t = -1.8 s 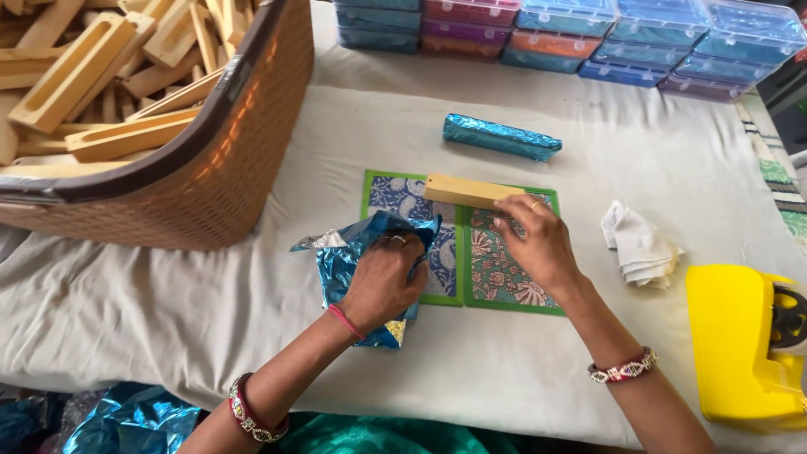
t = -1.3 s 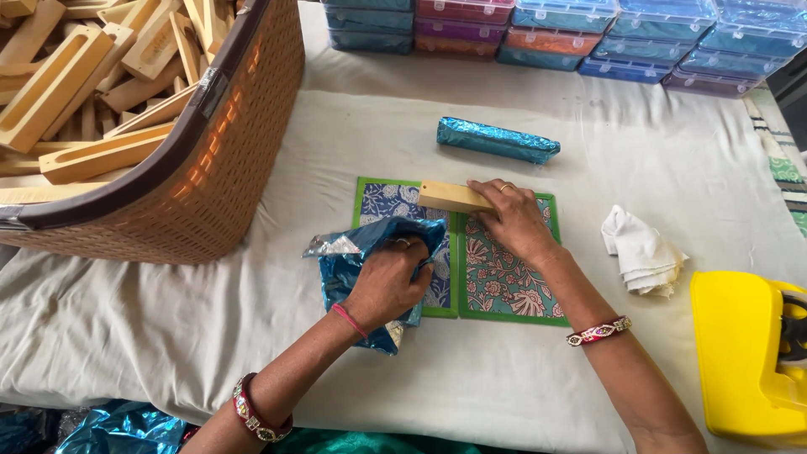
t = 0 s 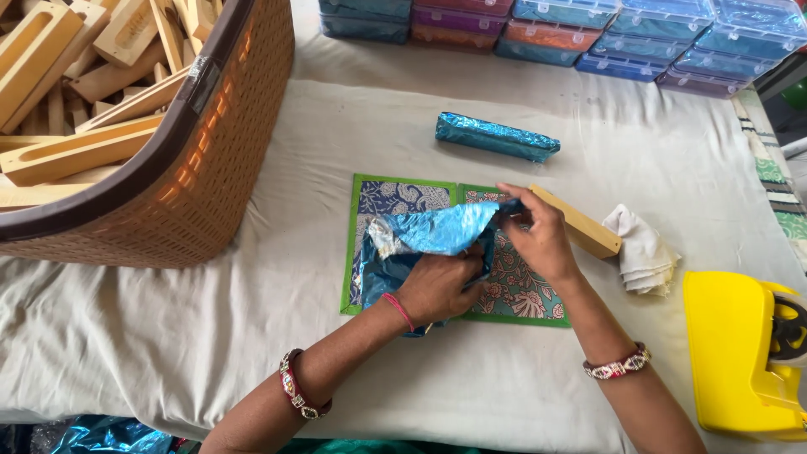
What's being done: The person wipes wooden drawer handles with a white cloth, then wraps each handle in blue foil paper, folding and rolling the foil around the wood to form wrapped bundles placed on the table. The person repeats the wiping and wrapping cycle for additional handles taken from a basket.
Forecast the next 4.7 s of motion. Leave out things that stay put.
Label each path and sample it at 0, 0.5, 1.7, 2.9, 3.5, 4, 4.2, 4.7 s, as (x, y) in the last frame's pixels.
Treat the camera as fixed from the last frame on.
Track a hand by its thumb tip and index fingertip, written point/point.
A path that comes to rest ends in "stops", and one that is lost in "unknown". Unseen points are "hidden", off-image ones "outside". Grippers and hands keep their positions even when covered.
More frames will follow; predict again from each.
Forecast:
blue and silver foil sheet: (426, 252) (439, 251) (436, 257) (461, 271) (455, 276) (452, 274) (449, 272) (461, 251)
left hand: (483, 286)/(472, 276) (440, 232)/(444, 212) (401, 197)/(403, 186) (423, 223)/(426, 225) (441, 214)/(429, 219) (417, 211)/(410, 220) (412, 209)/(406, 218) (390, 197)/(394, 208)
right hand: (492, 220)/(497, 186) (490, 206)/(501, 173) (456, 244)/(458, 212) (454, 243)/(453, 204) (447, 252)/(442, 238) (456, 246)/(454, 242) (460, 247)/(457, 246) (493, 237)/(487, 239)

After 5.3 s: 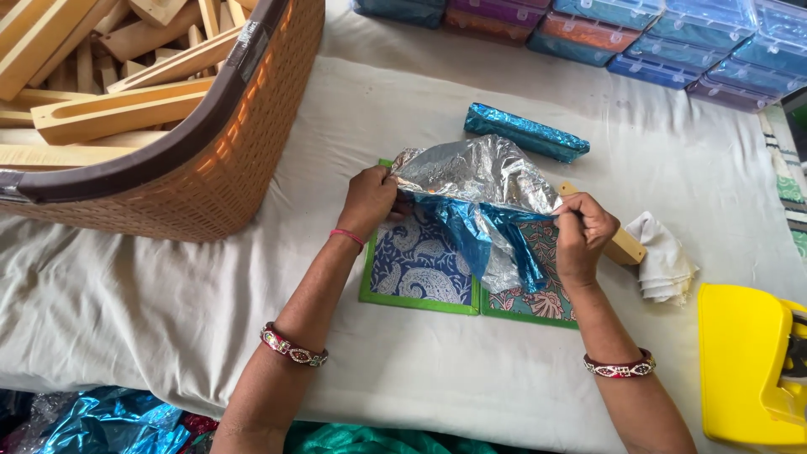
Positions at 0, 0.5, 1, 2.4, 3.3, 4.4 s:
blue and silver foil sheet: (479, 204) (504, 226) (494, 222) (471, 239) (413, 231) (410, 227)
left hand: (394, 174)/(404, 185) (387, 175)/(390, 188) (369, 165)/(368, 183) (501, 260)/(503, 219) (386, 138)/(428, 155) (351, 175)/(353, 152)
right hand: (569, 212)/(557, 216) (614, 193)/(605, 199) (610, 189)/(600, 192) (587, 189)/(580, 183) (447, 178)/(450, 145) (409, 216)/(415, 179)

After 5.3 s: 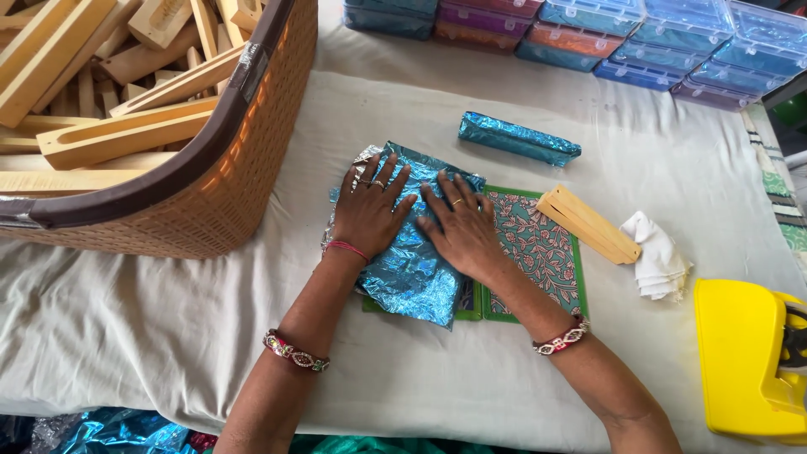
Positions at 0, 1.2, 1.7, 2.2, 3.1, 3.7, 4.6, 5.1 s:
blue and silver foil sheet: (406, 237) (414, 234) (414, 233) (460, 256) (459, 261) (459, 265) (465, 259) (469, 261)
left hand: (413, 198)/(406, 166) (416, 200)/(407, 166) (415, 198)/(405, 163) (450, 232)/(437, 194) (431, 222)/(422, 187) (486, 243)/(484, 212) (486, 258)/(470, 206) (487, 262)/(470, 208)
right hand: (421, 220)/(426, 185) (479, 233)/(488, 207) (459, 237)/(462, 219) (512, 251)/(511, 237) (437, 288)/(455, 219) (446, 287)/(456, 222) (480, 334)/(490, 269) (579, 238)/(596, 199)

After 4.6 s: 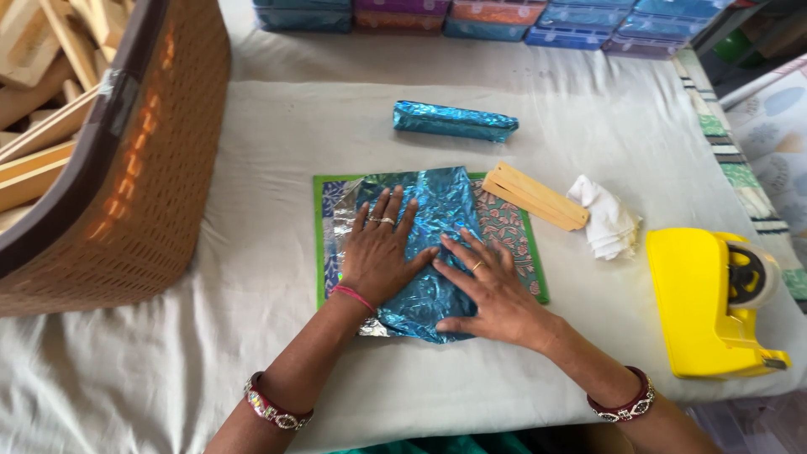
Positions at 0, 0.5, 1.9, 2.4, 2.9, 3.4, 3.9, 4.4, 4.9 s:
wooden drawer handle: (536, 197) (533, 195) (531, 194) (504, 193) (413, 197) (410, 201) stops
left hand: (436, 248)/(413, 198) (438, 252)/(414, 199) (438, 253)/(414, 201) (437, 253)/(413, 200) (421, 258)/(402, 206) (335, 199)/(331, 183) (339, 203)/(331, 172) (363, 199)/(341, 175) (411, 299)/(413, 266)
right hand: (440, 326)/(442, 259) (525, 212)/(535, 171) (521, 211)/(522, 172) (496, 215)/(492, 167) (412, 217)/(398, 173) (409, 221)/(394, 180) (408, 223)/(393, 181) (411, 222)/(392, 183) (416, 224)/(394, 184)

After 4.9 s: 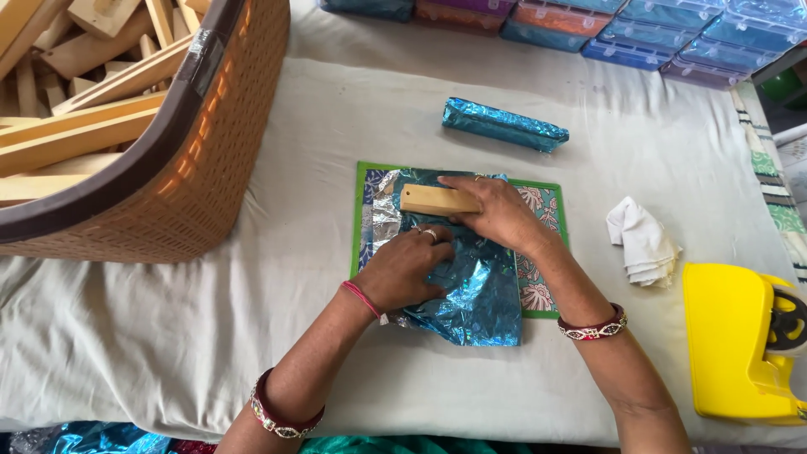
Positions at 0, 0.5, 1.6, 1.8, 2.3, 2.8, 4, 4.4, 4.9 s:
left hand: (441, 294)/(448, 261) (440, 296)/(448, 260) (444, 293)/(450, 254) (448, 292)/(449, 254) (448, 290)/(450, 252) (449, 281)/(448, 253) (439, 212)/(453, 149) (442, 217)/(434, 187) (437, 230)/(438, 212)
right hand: (454, 219)/(439, 177) (444, 220)/(431, 178) (509, 182)/(515, 165) (501, 188)/(511, 167) (499, 182)/(495, 175) (489, 203)/(488, 184) (496, 207)/(500, 198) (498, 212)/(503, 204) (508, 241)/(512, 237)

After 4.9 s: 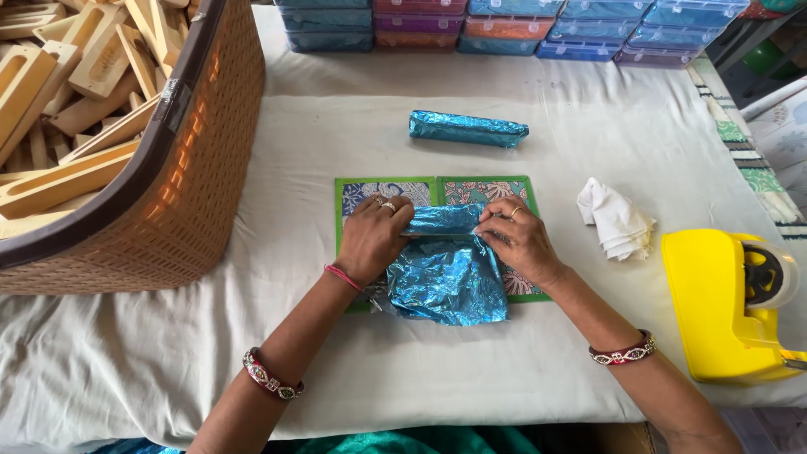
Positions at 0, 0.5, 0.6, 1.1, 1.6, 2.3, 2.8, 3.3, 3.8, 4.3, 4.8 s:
left hand: (409, 235)/(407, 217) (407, 235)/(409, 219) (406, 236)/(407, 221) (371, 253)/(374, 247) (412, 231)/(404, 197) (411, 237)/(399, 203) (410, 238)/(405, 203) (409, 238)/(399, 199) (407, 236)/(399, 207) (405, 236)/(400, 207) (386, 238)/(392, 209)
right hand: (478, 237)/(480, 233) (462, 226)/(460, 197) (460, 231)/(457, 201) (461, 236)/(457, 205) (464, 235)/(459, 206) (481, 232)/(477, 194) (481, 234)/(474, 196) (475, 231)/(470, 206) (475, 234)/(472, 212) (470, 233)/(465, 201) (470, 235)/(469, 208)

